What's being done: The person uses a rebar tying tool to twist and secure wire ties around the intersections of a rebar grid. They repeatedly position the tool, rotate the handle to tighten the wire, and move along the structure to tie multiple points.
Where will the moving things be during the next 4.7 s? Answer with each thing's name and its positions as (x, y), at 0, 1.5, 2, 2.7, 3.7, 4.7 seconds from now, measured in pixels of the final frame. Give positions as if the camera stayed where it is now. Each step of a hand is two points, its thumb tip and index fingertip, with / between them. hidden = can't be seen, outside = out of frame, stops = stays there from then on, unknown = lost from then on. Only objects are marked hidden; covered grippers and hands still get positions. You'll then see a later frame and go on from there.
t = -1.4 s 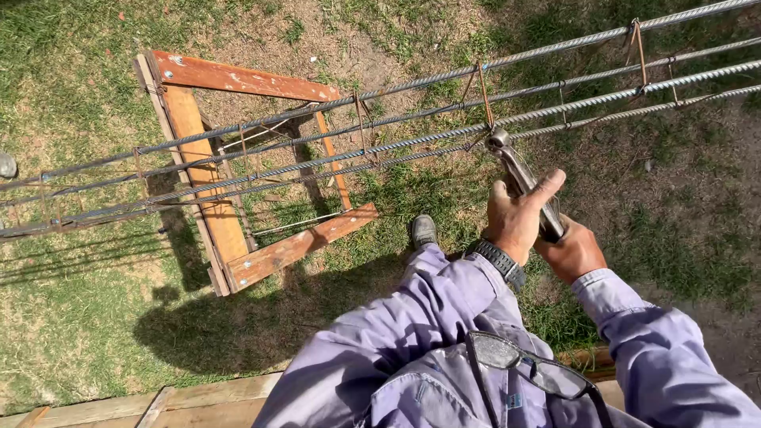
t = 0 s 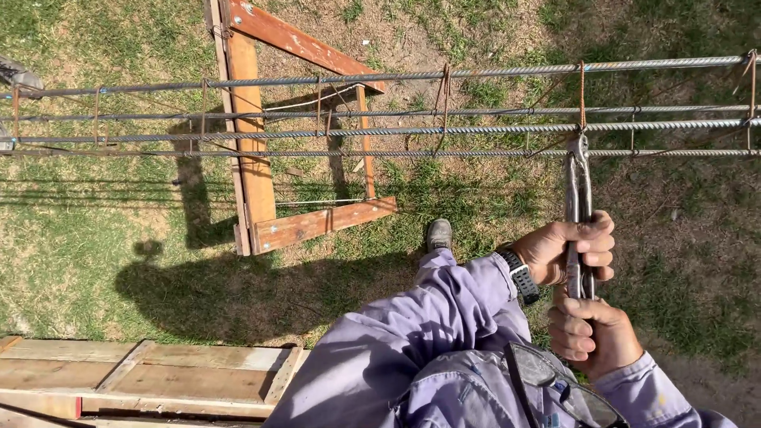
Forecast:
long steel tying pincers: (579, 226) (630, 232) (709, 220) (606, 201) (479, 150) (462, 149)
bundle of thin tie wire: (571, 224) hidden hidden hidden (427, 157) (428, 154)
left hand: (604, 229)/(596, 227) (613, 220)/(601, 241) (617, 239)/(604, 234) (432, 229)/(436, 234) (439, 145)/(443, 145) (440, 147)/(436, 144)
right hand: (566, 307)/(579, 314) (613, 248)/(600, 251) (677, 196)/(667, 215) (568, 179)/(569, 184) (442, 126)/(454, 129) (431, 125)/(432, 128)

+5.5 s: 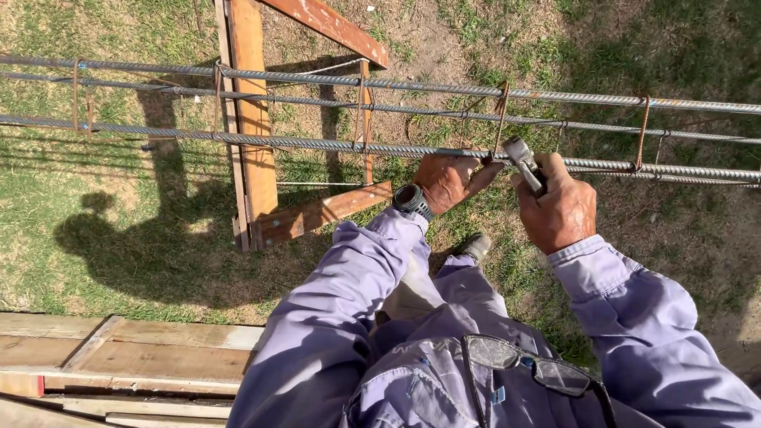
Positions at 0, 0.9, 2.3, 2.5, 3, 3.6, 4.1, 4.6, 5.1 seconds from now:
long steel tying pincers: (534, 184) (521, 192) (510, 186) (500, 179) (499, 169) (517, 179) (550, 229) (495, 285) (498, 276)
bundle of thin tie wire: (473, 174) (466, 177) (477, 197) (475, 199) (472, 202) (467, 207) (455, 209) stops
left hand: (490, 167)/(463, 153) (502, 160)/(488, 168) (497, 206)/(472, 173) (500, 185)/(487, 177) (459, 174)/(451, 168) (496, 176)/(479, 173) (480, 177)/(486, 174) stops
right hand: (519, 182)/(534, 167) (523, 128)/(507, 137) (473, 157)/(486, 154) (471, 156)/(484, 152) (483, 155)/(483, 153) (487, 152)/(491, 148) (517, 196)/(522, 173) (491, 303)/(485, 269) (494, 292)/(486, 257)

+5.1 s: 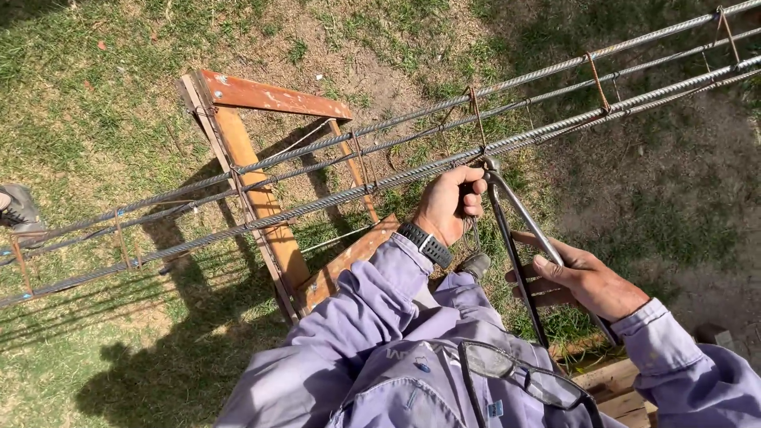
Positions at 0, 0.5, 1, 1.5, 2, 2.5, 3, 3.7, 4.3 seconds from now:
long steel tying pincers: (533, 247) (523, 236) (512, 233) (510, 234) (498, 243) (512, 251) (519, 245) (531, 285) (522, 247)
bundle of thin tie wire: (468, 207) (467, 186) (489, 198) (507, 204) (489, 217) (491, 211) (518, 210) (485, 229) (407, 174)
left hand: (480, 171)/(487, 170) (494, 179)/(475, 188) (530, 180)/(522, 204) (546, 201)/(510, 220) (525, 211)/(515, 214) (522, 205)/(505, 215) (544, 203)/(544, 208) (516, 225)/(504, 228) (414, 179)/(404, 178)
right hand: (536, 261)/(515, 235) (506, 260)/(514, 267) (505, 283)/(521, 278) (498, 297)/(511, 294) (483, 307)/(498, 309) (518, 320)/(515, 312) (517, 295)/(539, 294) (531, 319)/(539, 335) (520, 284)/(529, 304)

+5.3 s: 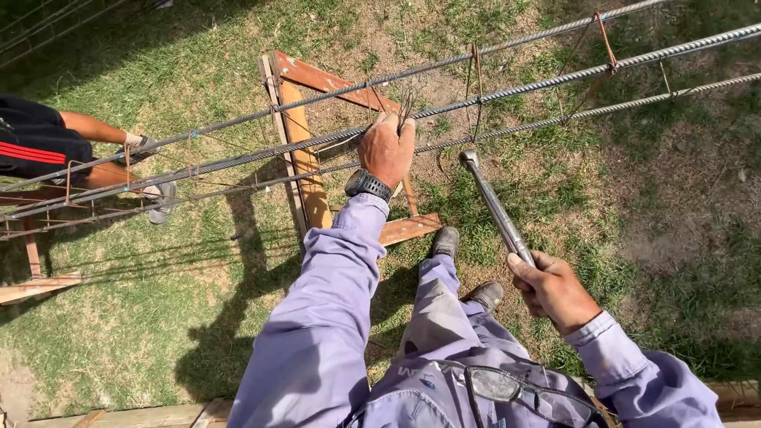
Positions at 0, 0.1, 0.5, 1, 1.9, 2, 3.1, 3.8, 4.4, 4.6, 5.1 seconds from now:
long steel tying pincers: (507, 228) (509, 200) (572, 280) (544, 245) (454, 270) (459, 272) (488, 214) (442, 158) (418, 174) (407, 172) (414, 164)
bundle of thin tie wire: (403, 117) (403, 114) (421, 148) (482, 269) (367, 250) (369, 245) hidden (344, 186) (379, 161) (374, 158) (380, 157)
left hand: (410, 120)/(401, 136) (408, 122)/(401, 139) (428, 156)/(440, 158) (494, 245)/(493, 275) (377, 231)/(379, 232) (379, 241)/(376, 222) (384, 274)/(396, 271) (341, 184)/(351, 180) (377, 161)/(379, 143) (372, 155)/(382, 149) (379, 146)/(384, 141)
right hand: (511, 257)/(516, 273) (509, 223)/(513, 236) (558, 304)/(570, 297) (522, 219)/(516, 229) (434, 271)/(443, 282) (433, 270)/(441, 280) (472, 245)/(466, 250) (414, 131)/(415, 139) (384, 138)/(394, 150) (376, 138)/(380, 150) (393, 126)/(396, 137)

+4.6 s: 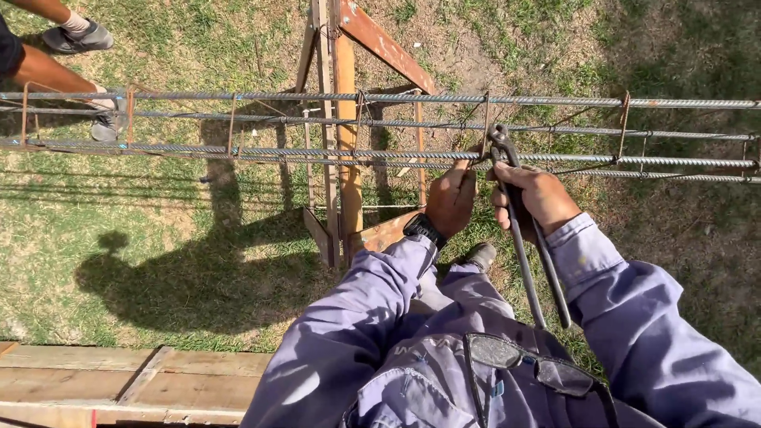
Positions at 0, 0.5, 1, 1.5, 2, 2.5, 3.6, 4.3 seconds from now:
long steel tying pincers: (526, 220) (540, 216) (523, 235) (528, 169) (521, 162) (515, 170) (530, 179) (524, 183)
bundle of thin tie wire: (466, 176) (473, 175) (469, 173) (478, 166) (475, 165) (475, 167) (479, 169) (469, 168)
left hand: (468, 173)/(478, 167) (479, 164)/(480, 157) (484, 176)/(489, 149) (486, 161)/(486, 151) (488, 158)/(490, 143) (483, 160)/(471, 155) (496, 156)/(485, 164) (485, 155)/(474, 162)
right hand: (497, 168)/(495, 181) (528, 164)/(523, 174) (489, 198)/(497, 212) (517, 128)/(505, 127) (489, 132)/(488, 139) (493, 172)/(500, 171) (499, 160)/(497, 159) (514, 147)/(506, 137)

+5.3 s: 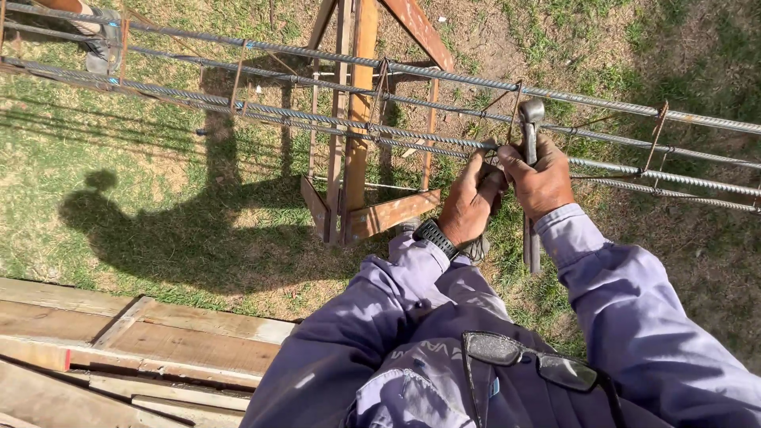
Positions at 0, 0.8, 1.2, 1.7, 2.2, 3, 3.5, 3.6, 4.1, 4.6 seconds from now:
long steel tying pincers: (531, 181) (506, 148) (513, 156) (535, 187) (521, 291) (485, 249) (492, 212) (493, 208) (486, 247) (485, 238)
bundle of thin tie wire: (485, 208) (442, 208) (425, 208) (470, 216) (455, 219) (457, 215) (473, 200) (480, 194) (491, 211) hidden
left hand: (496, 171)/(492, 148) (472, 154)/(464, 147) (457, 157)/(452, 151) (488, 178)/(494, 172) (485, 178)/(505, 164) (490, 175)/(485, 180) (523, 197)/(487, 180) (527, 194)/(489, 184) (516, 196)/(503, 216) (531, 227)/(509, 231)
right hand: (496, 151)/(509, 152) (489, 144)/(497, 141) (497, 157)/(503, 152) (500, 154)/(508, 138) (513, 302)/(509, 280) (476, 247)/(463, 260) (480, 223)/(491, 223) (479, 220)/(489, 216) (452, 298)/(452, 303) (440, 270)/(457, 271)

